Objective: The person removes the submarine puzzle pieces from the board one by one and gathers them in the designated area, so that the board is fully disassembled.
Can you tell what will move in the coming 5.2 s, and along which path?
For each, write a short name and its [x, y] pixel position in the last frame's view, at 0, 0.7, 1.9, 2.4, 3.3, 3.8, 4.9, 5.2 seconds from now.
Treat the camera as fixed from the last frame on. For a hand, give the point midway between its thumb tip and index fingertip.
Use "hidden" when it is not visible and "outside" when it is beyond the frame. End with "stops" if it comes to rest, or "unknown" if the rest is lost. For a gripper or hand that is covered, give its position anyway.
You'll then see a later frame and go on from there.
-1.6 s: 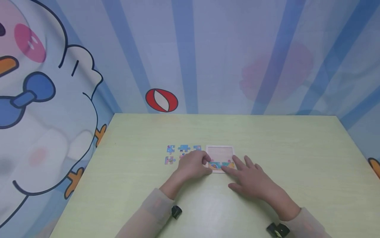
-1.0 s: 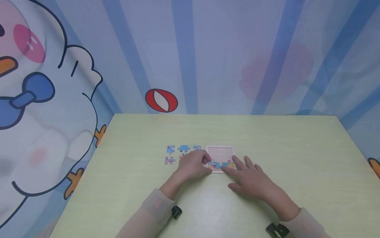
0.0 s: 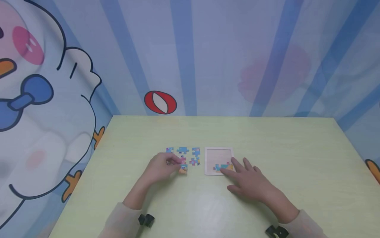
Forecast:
orange and blue corner puzzle piece: [183, 169] [166, 174] hidden [165, 175] stops
teal puzzle piece with orange edge: [220, 168] [220, 168] [220, 168] [220, 168] [220, 169] [221, 168] [198, 171] [188, 173]
left hand: [182, 161] [165, 166] [193, 160] [211, 161] [214, 165] [214, 164] [193, 165] [184, 167]

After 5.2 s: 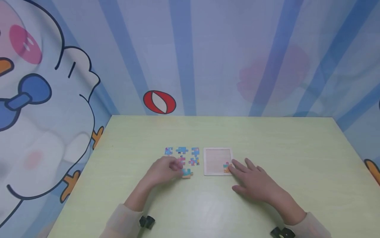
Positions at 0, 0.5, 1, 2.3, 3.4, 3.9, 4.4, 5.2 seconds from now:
yellow-orange, teal and pink corner puzzle piece: [227, 167] [227, 167] [227, 167] [227, 167] [228, 168] [227, 167] [210, 163] [194, 172]
left hand: [183, 167] [177, 166] [177, 165] [215, 161] [221, 162] [221, 160] [206, 156] [190, 165]

